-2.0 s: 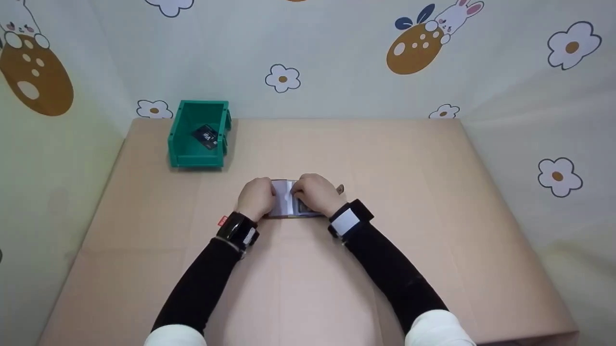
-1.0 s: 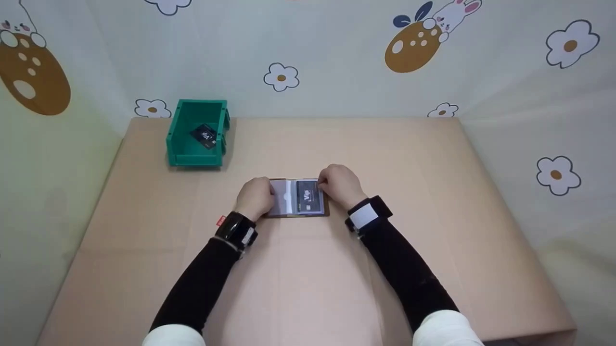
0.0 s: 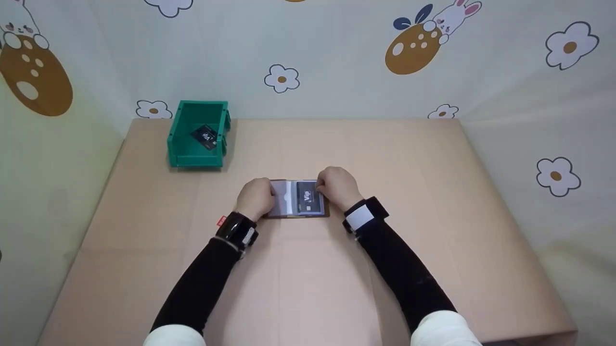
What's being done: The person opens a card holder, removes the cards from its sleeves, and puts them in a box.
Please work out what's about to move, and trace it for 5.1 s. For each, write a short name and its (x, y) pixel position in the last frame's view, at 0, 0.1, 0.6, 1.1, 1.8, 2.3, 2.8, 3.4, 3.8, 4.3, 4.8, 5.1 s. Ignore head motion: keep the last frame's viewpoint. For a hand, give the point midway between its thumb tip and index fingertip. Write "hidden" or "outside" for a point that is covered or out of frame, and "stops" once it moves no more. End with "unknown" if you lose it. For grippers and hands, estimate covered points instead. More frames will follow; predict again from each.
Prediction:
left hand: (265, 205) (264, 205) (280, 199) (286, 203) stops

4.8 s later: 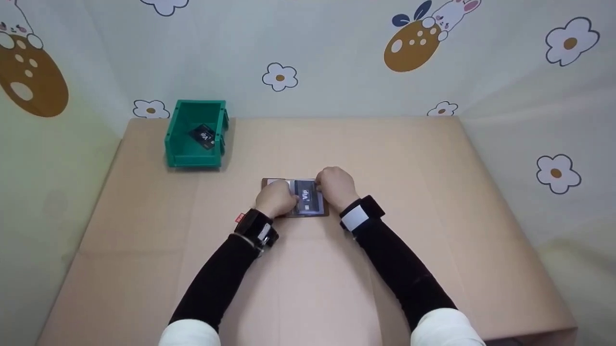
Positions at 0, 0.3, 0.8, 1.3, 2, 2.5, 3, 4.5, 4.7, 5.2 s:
black VIP card: (306, 196) (303, 195) (294, 195) (290, 196) (292, 183) (292, 178) (282, 171) (198, 136) (200, 136) (199, 143)
left hand: (290, 203) (288, 201) (278, 203) (274, 201) (276, 192) (278, 187) (266, 178) (177, 139) (180, 137) (179, 142)

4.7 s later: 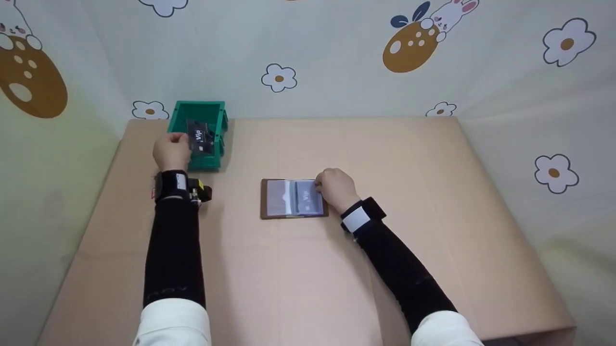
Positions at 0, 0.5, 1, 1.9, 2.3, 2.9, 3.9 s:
left hand: (179, 138) (178, 143) (189, 147) (255, 182) (263, 195) (267, 202) (267, 202)

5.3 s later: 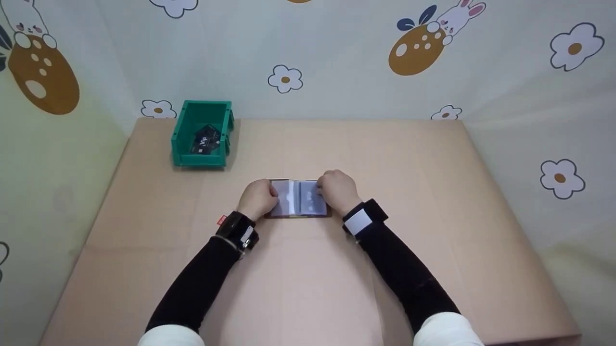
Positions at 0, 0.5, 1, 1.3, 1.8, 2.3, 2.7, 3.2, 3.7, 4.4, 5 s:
left hand: (271, 202) (271, 202) (271, 202) (270, 202) (270, 202) (271, 201) (274, 197) (300, 204) (298, 205) (277, 205) (263, 206)
right hand: (314, 193) (315, 194) (315, 194) (315, 197) (308, 200) stops

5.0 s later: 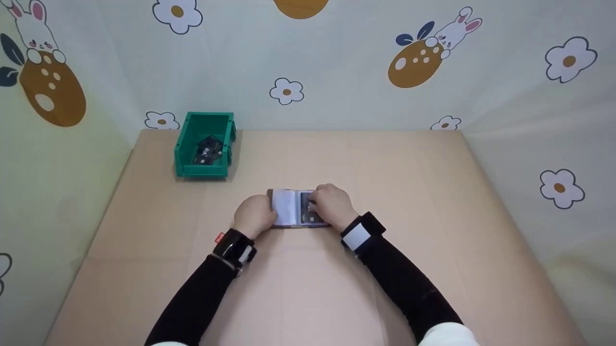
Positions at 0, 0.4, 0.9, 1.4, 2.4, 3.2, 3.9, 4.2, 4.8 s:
left hand: (265, 217) (266, 218) (265, 217) (264, 218) (266, 215) (292, 215) stops

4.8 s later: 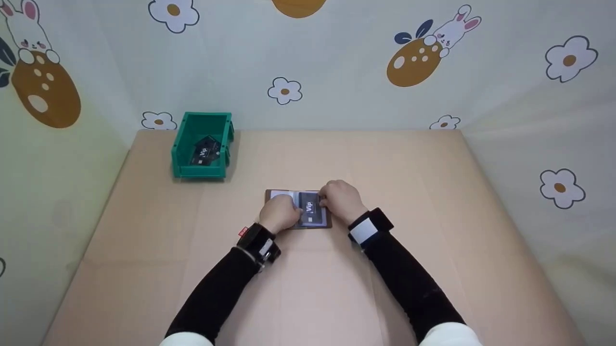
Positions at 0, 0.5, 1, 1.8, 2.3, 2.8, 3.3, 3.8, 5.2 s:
black VIP card: (310, 209) (307, 207) (299, 208) (297, 207) (296, 207) (292, 208) (287, 208) (288, 200) (238, 162)
left hand: (294, 216) (291, 217) (283, 217) (281, 216) (281, 216) (278, 217) (270, 215) (272, 209) (219, 167)

